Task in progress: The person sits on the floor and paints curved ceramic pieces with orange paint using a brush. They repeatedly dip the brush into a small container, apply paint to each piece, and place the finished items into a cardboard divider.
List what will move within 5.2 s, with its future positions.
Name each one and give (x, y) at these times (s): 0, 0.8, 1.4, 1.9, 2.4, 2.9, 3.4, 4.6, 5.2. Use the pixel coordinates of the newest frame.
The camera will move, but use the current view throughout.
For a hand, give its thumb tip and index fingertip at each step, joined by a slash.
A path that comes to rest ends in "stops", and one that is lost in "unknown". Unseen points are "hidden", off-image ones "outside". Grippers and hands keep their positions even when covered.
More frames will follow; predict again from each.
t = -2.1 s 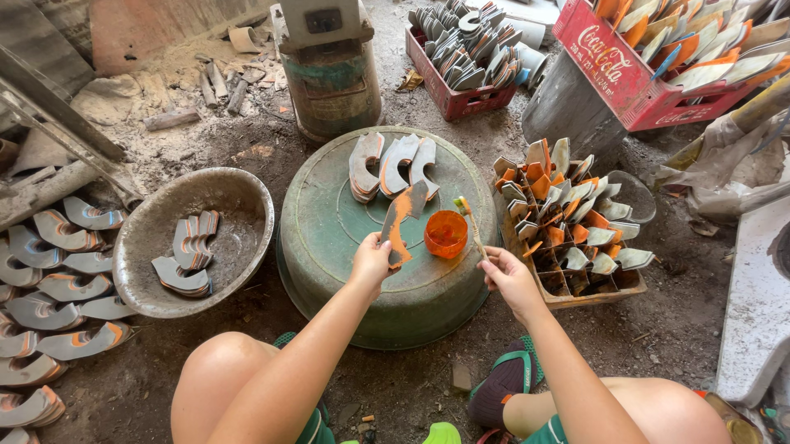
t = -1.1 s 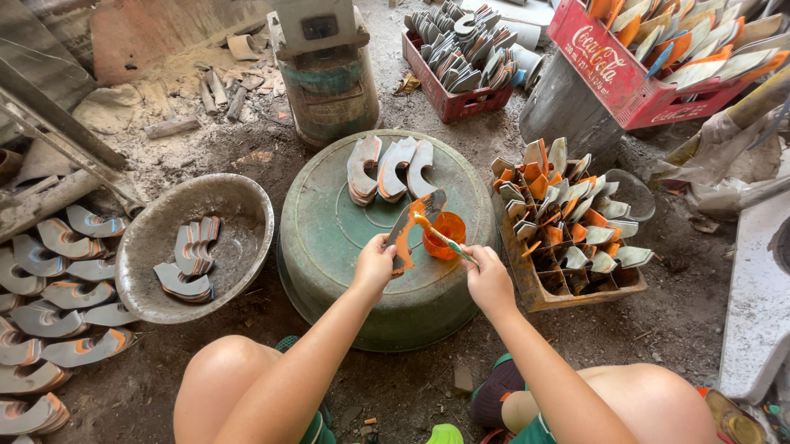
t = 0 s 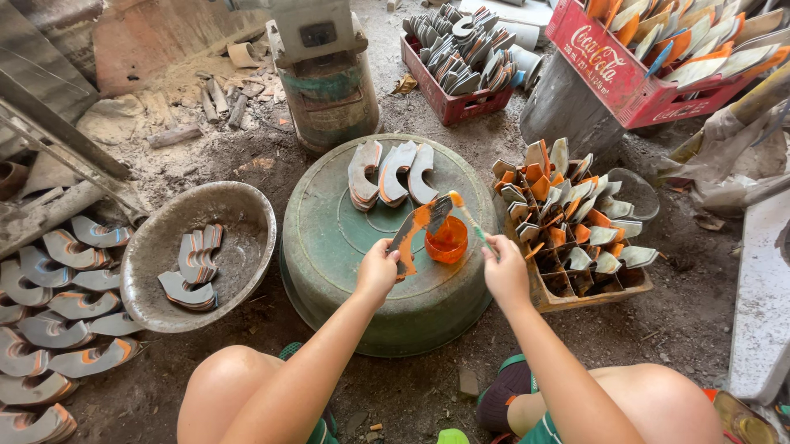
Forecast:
curved gray and orange piece: (412, 231) (420, 225) (422, 220) (429, 221) (418, 212) (419, 215) (422, 220) (426, 215) (417, 207)
green and white toothbrush: (474, 224) (481, 228) (486, 229) (446, 237) (474, 232) (459, 232) (492, 229) (463, 224) (456, 239)
left hand: (397, 249)/(403, 244) (401, 241)/(407, 239) (402, 239)/(408, 235) (410, 240)/(411, 236) (399, 232)/(405, 228) (401, 233)/(406, 228) (404, 233)/(410, 229) (404, 219)/(419, 210) (409, 218)/(414, 204)
right hand: (481, 251)/(481, 242) (486, 252)/(487, 243) (490, 252)/(490, 244) (471, 257)/(468, 247) (484, 254)/(482, 245) (483, 256)/(476, 246) (501, 248)/(500, 240) (476, 245)/(474, 236) (473, 242)/(476, 246)

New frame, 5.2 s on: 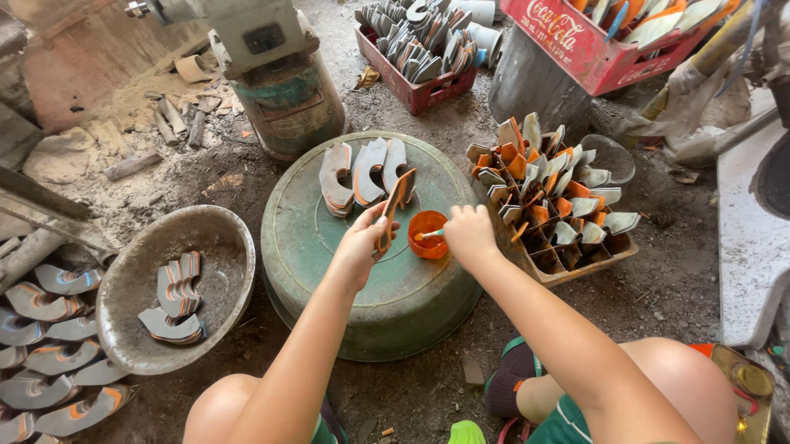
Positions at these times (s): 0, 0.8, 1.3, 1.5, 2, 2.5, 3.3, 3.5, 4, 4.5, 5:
curved gray and orange piece: (393, 207) (388, 200) (389, 204) (399, 207) (408, 208) (405, 208) (403, 199) (405, 198) (413, 211) (412, 201) (417, 207)
green and white toothbrush: (438, 232) (456, 241) (457, 216) (444, 222) (449, 216) (442, 216) (476, 198) (485, 189) (449, 223) (465, 203) (451, 213)
left hand: (386, 219)/(390, 204) (374, 222)/(380, 206) (374, 225)/(378, 208) (385, 227)/(389, 212) (389, 227)/(396, 213) (385, 227)/(395, 212) (393, 222)/(393, 206) (399, 247)/(390, 211) (374, 248)/(390, 222) (370, 243)/(385, 214) (376, 245)/(392, 220)
right hand: (455, 233)/(459, 236) (475, 256)/(479, 248) (471, 240)/(467, 236) (459, 242)/(461, 233) (463, 234)/(462, 231) (466, 230)/(466, 228) (486, 219)/(485, 214) (493, 210)/(487, 206) (477, 230)/(473, 225) (481, 227)/(476, 223) (472, 226)/(471, 220)

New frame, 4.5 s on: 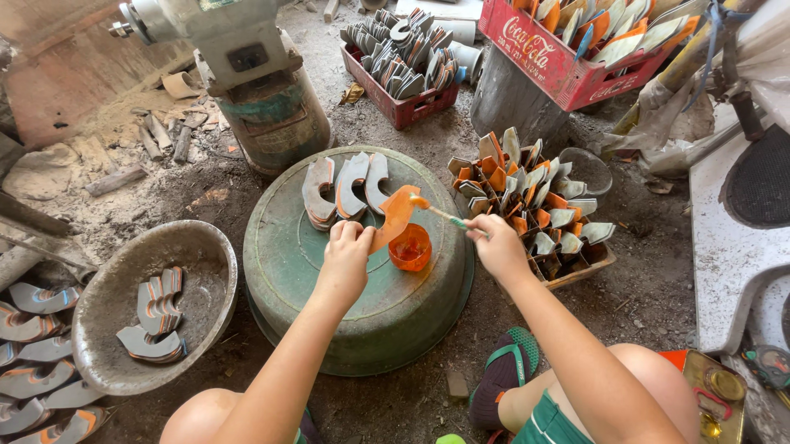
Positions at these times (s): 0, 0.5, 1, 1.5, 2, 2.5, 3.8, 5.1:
curved gray and orange piece: (395, 216) (400, 222) (399, 220) (400, 216) (391, 213) (393, 209) (405, 209) (377, 228)
green and white toothbrush: (448, 217) (435, 227) (434, 228) (450, 214) (438, 218) (438, 220) (438, 206) (430, 245)
left hand: (355, 258)/(369, 229) (361, 260)/(376, 235) (364, 261)/(377, 234) (359, 257)/(373, 228) (355, 256)/(367, 227) (361, 257)/(370, 229) (415, 259)/(384, 218) (384, 275)/(351, 253)
right hand: (464, 240)/(459, 236) (455, 239)/(455, 233) (459, 240)/(459, 235) (466, 232)/(467, 227) (469, 230)/(464, 221) (458, 241)/(452, 234) (416, 235)/(422, 235) (446, 245)/(442, 242)

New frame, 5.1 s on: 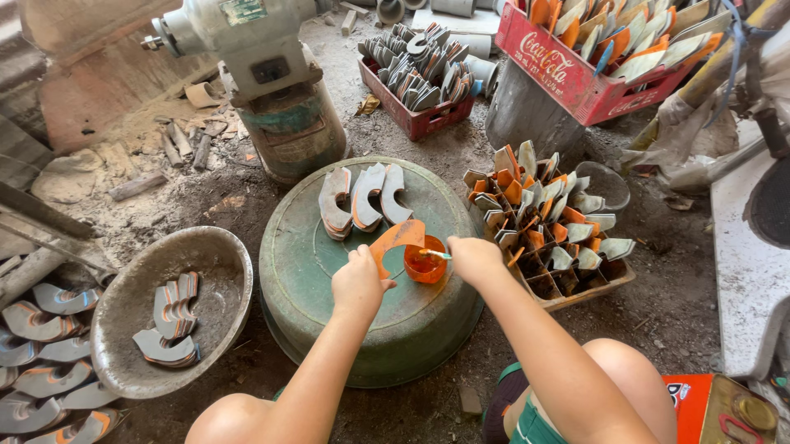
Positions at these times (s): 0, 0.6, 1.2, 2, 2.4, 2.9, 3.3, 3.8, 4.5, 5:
curved gray and orange piece: (390, 238) (382, 235) (395, 234) (389, 229) (381, 226) (378, 224) (392, 230) (400, 229) (394, 222) (381, 215)
green and white toothbrush: (442, 255) (448, 254) (449, 264) (444, 264) (447, 266) (454, 263) (445, 259) (416, 267) (418, 248) (432, 237)
left hand: (397, 285)/(364, 262) (394, 278)/(358, 260) (405, 278)/(371, 259) (399, 273)/(365, 253) (393, 270)/(358, 254) (393, 268)/(355, 254) (398, 275)/(366, 257) (403, 271)/(375, 251) (398, 267)/(368, 245) (390, 257)/(359, 241)
right hand: (459, 256)/(454, 253) (465, 259)/(469, 255) (470, 277)/(475, 272) (462, 277)/(453, 284) (465, 280)/(469, 277) (468, 273)/(458, 282) (453, 270)/(446, 272) (437, 274)/(442, 273) (439, 265)/(444, 265) (444, 257)/(449, 256)

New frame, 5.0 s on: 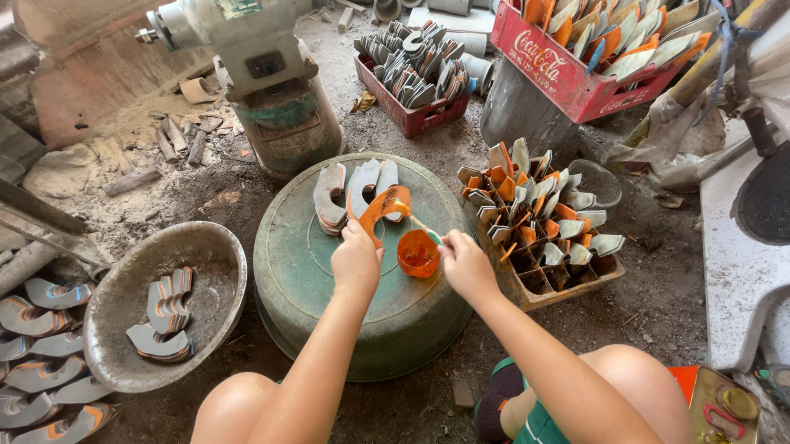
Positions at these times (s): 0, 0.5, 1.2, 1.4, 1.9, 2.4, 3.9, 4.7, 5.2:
curved gray and orange piece: (377, 207) (382, 211) (389, 217) (377, 212) (387, 215) (393, 209) (382, 222) stops
green and white toothbrush: (427, 229) (433, 228) (427, 227) (428, 236) (418, 234) (413, 236) (459, 205) (436, 246) (451, 234)
left hand: (385, 249)/(355, 233) (391, 254)/(362, 236) (392, 259)/(364, 240) (385, 253)/(355, 238) (391, 256)/(360, 233) (395, 254)/(367, 233) (365, 223)/(392, 231) (360, 227)/(397, 234) (353, 226)/(390, 232)
right hand: (438, 249)/(444, 248) (447, 244)/(452, 244) (440, 245)/(445, 245) (442, 248)/(446, 248) (434, 250)/(439, 250) (428, 253)/(432, 249) (481, 221)/(476, 209) (454, 243)/(450, 244) (471, 234)/(468, 235)

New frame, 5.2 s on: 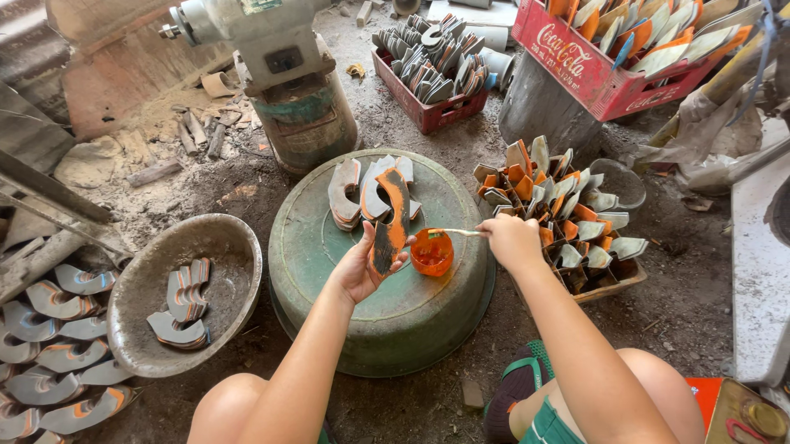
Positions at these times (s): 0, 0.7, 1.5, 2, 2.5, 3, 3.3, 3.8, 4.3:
curved gray and orange piece: (396, 222) (412, 225) (415, 231) (413, 229) (411, 227) (408, 226) (400, 226) (398, 230) (403, 241)
green and white toothbrush: (463, 232) (457, 229) (463, 229) (447, 239) (459, 228) (469, 216) (441, 250) (458, 242) (467, 235)
left hand: (363, 222)/(401, 229) (381, 222)/(416, 236) (388, 227)/(413, 243) (382, 223)/(411, 241) (386, 222)/(411, 236) (385, 227)/(405, 239) (391, 237)/(400, 232) (394, 239)/(402, 233) (378, 236)/(405, 250)
right hand: (483, 231)/(481, 232) (476, 236)/(470, 226) (480, 233)/(479, 231) (463, 237)/(467, 240) (477, 242)/(472, 232) (488, 228)/(481, 222) (457, 244)/(454, 247) (477, 241)/(479, 243) (487, 248)/(479, 242)

